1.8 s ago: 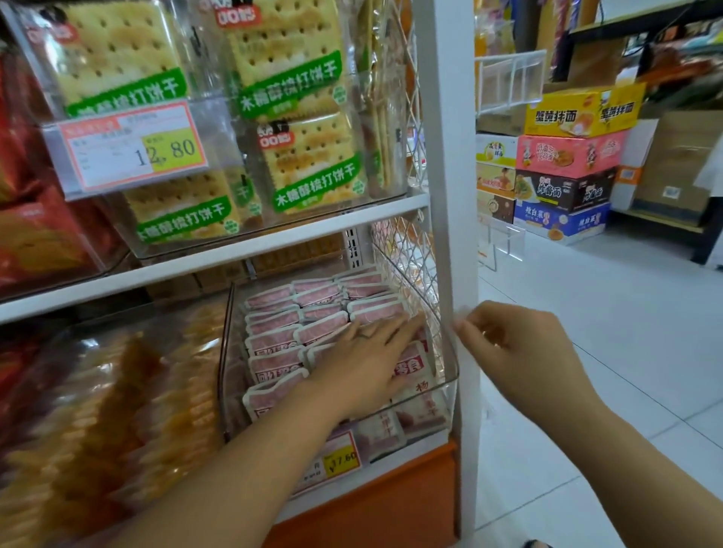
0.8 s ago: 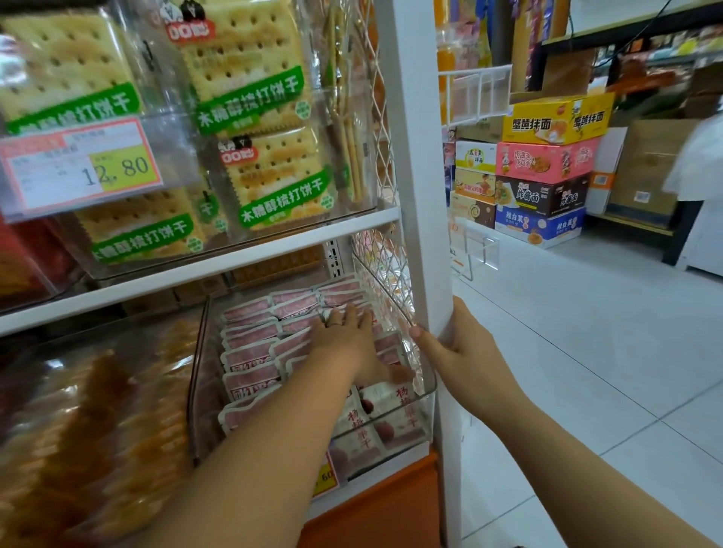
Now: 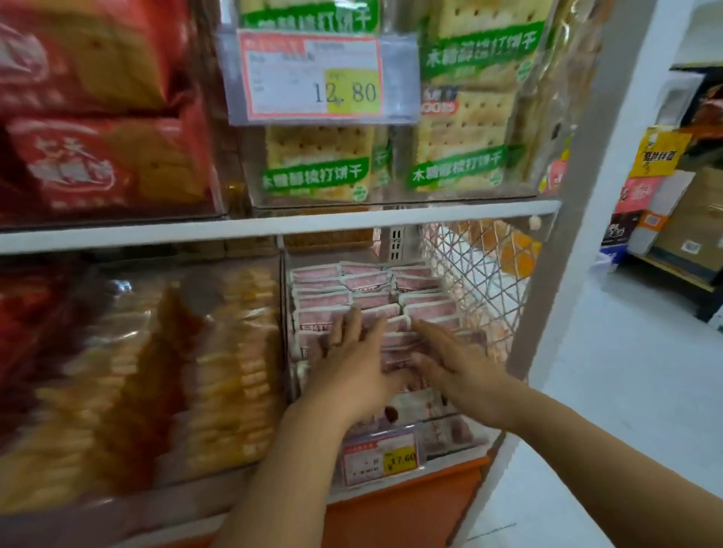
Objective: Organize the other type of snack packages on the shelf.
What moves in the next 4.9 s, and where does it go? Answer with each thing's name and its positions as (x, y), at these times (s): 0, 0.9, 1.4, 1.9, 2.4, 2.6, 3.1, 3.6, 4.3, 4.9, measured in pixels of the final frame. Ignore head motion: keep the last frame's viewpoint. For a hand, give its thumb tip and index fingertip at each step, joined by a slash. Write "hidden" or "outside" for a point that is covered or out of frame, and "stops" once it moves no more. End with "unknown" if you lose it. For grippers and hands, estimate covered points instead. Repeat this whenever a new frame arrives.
pink and white snack packet: (409, 404) (426, 404) (430, 406) (424, 399) (415, 391) (415, 394) (420, 412) (410, 381) (421, 386) (415, 393)
pink and white snack packet: (470, 390) (470, 390) (470, 390) (470, 390) (470, 390) (470, 390) (470, 390) (470, 390) (449, 378) (446, 384)
left hand: (415, 366)/(387, 304) (414, 380)/(390, 325) (415, 379)/(387, 324) (411, 364)/(378, 312) (407, 362)/(381, 301) (412, 366)/(376, 296) (408, 391)/(390, 349) (390, 338)/(371, 286) (428, 367)/(430, 307) (419, 394)/(433, 339)
right hand: (409, 350)/(404, 311) (372, 310)/(364, 313) (333, 300)/(327, 303) (362, 284)/(365, 298) (405, 309)/(384, 293) (387, 301)/(375, 293) (410, 346)/(422, 359) (387, 319)/(376, 319) (457, 371)/(434, 322) (462, 369)/(429, 338)

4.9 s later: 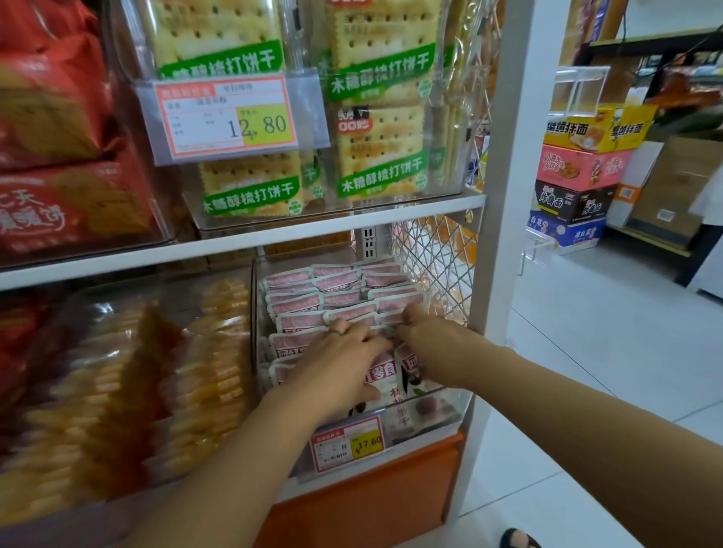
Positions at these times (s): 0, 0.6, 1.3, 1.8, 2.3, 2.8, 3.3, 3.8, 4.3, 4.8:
pink and white snack packet: (382, 382) (372, 384) (366, 382) (362, 389) (362, 388) (369, 391) stops
pink and white snack packet: hidden (319, 411) (309, 396) (316, 401) (316, 397) (314, 409) stops
left hand: (385, 382)/(396, 330) (356, 382)/(362, 319) (322, 362)/(300, 367) (321, 384)/(314, 358) (288, 370)/(293, 375) (261, 328)/(263, 296) (234, 333)/(247, 309) (235, 332)/(247, 307) (238, 332)/(249, 308) (243, 333)/(254, 309)
right hand: (424, 356)/(394, 329) (407, 357)/(391, 339) (367, 370)/(346, 344) (366, 370)/(343, 354) (362, 368)/(342, 354) (315, 316)/(298, 300) (282, 332)/(284, 342) (286, 305)/(289, 307) (270, 306)/(265, 308) (303, 323)/(295, 327)

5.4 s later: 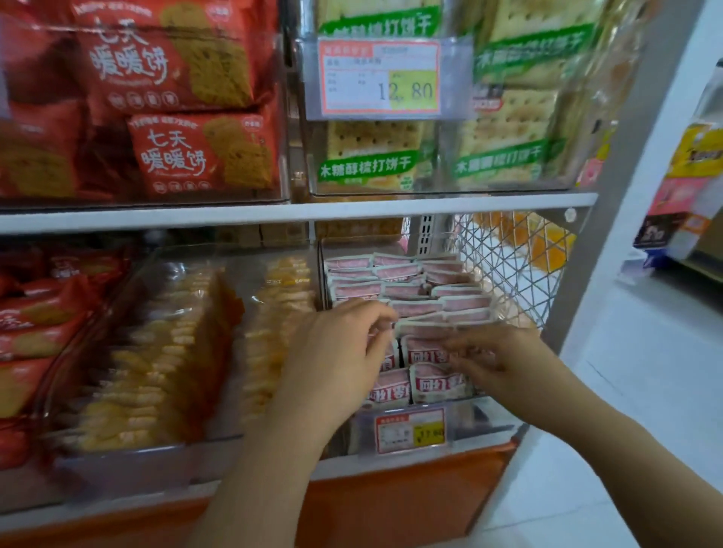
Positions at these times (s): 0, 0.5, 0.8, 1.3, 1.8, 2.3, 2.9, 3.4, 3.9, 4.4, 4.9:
pink and white snack packet: (436, 384) (441, 378) (438, 381) (460, 390) (460, 385) (456, 382) (461, 373) (465, 386) stops
pink and white snack packet: hidden hidden hidden (503, 374) (480, 377) (488, 372) (466, 364) (473, 367) (477, 370) (483, 372) (537, 382)
left hand: (394, 326)/(405, 306) (383, 384)/(380, 371) (381, 379)/(390, 359) (466, 374)/(459, 348) (448, 387)/(447, 345) (447, 385)/(447, 309) (457, 378)/(425, 298) (459, 309)/(425, 291) (401, 292)/(409, 293) (400, 276)/(401, 287) (479, 365)/(471, 309)
right hand: (449, 361)/(430, 351) (448, 367)/(441, 362) (446, 363)/(430, 353) (522, 365)/(496, 329) (496, 383)/(489, 374) (492, 367)/(476, 326) (470, 369)/(465, 324) (477, 368)/(456, 315) (462, 363)/(450, 309) (447, 356)/(443, 306) (528, 339)/(505, 319)

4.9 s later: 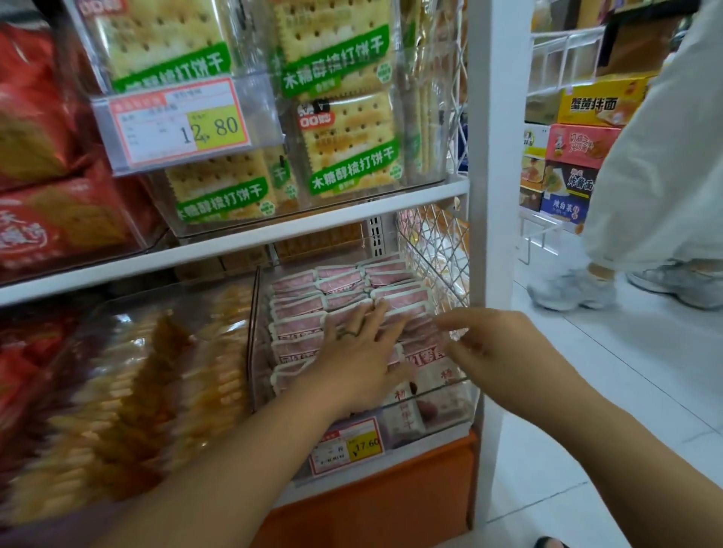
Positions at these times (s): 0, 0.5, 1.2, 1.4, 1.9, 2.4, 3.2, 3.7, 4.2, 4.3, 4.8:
pink and white snack packet: (395, 401) (395, 401) (395, 401) (395, 401) (395, 401) (384, 386) (364, 375) (385, 390) stops
pink and white snack packet: (435, 371) (435, 371) (435, 371) (435, 371) (435, 371) (427, 399) hidden hidden hidden hidden (437, 373)
left hand: (416, 364)/(406, 308) (453, 361)/(411, 286) (452, 362)/(419, 284) (439, 346)/(409, 284) (452, 345)/(423, 272) (381, 394)/(385, 360) (342, 405)/(331, 353) (307, 335)/(318, 317) (304, 356)/(298, 351) (302, 346)/(305, 337) (306, 320)/(311, 285)
right hand: (439, 333)/(417, 317) (468, 292)/(487, 259) (481, 293)/(506, 250) (467, 325)/(453, 300) (451, 336)/(433, 322) (406, 360)/(388, 356) (348, 374)/(335, 332) (334, 328)/(320, 297) (342, 337)/(333, 324) (342, 338)/(329, 320) (354, 309)/(353, 277)

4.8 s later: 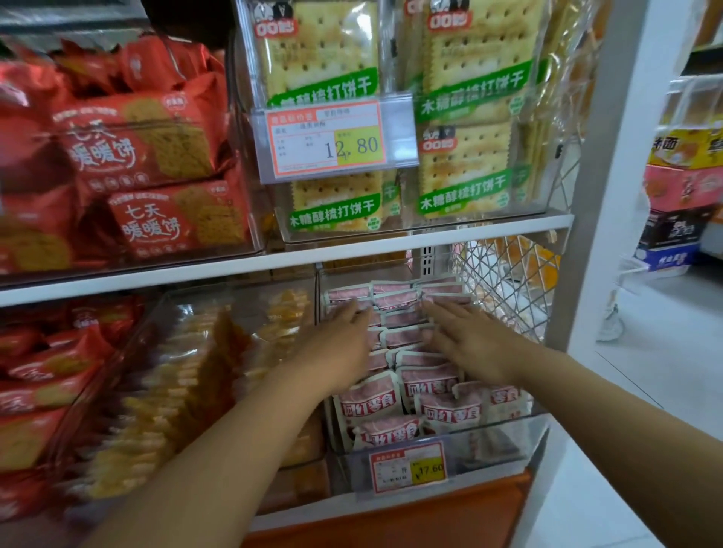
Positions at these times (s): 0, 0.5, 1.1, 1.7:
pink and white snack packet: (504, 404) hidden hidden (487, 408)
left hand: (370, 333)/(374, 298) (388, 431)/(394, 387) (383, 416)/(384, 391) (440, 418)/(435, 398)
right hand: (421, 328)/(418, 295) (446, 398)/(424, 386) (451, 395)/(430, 364) (506, 388)/(495, 407)

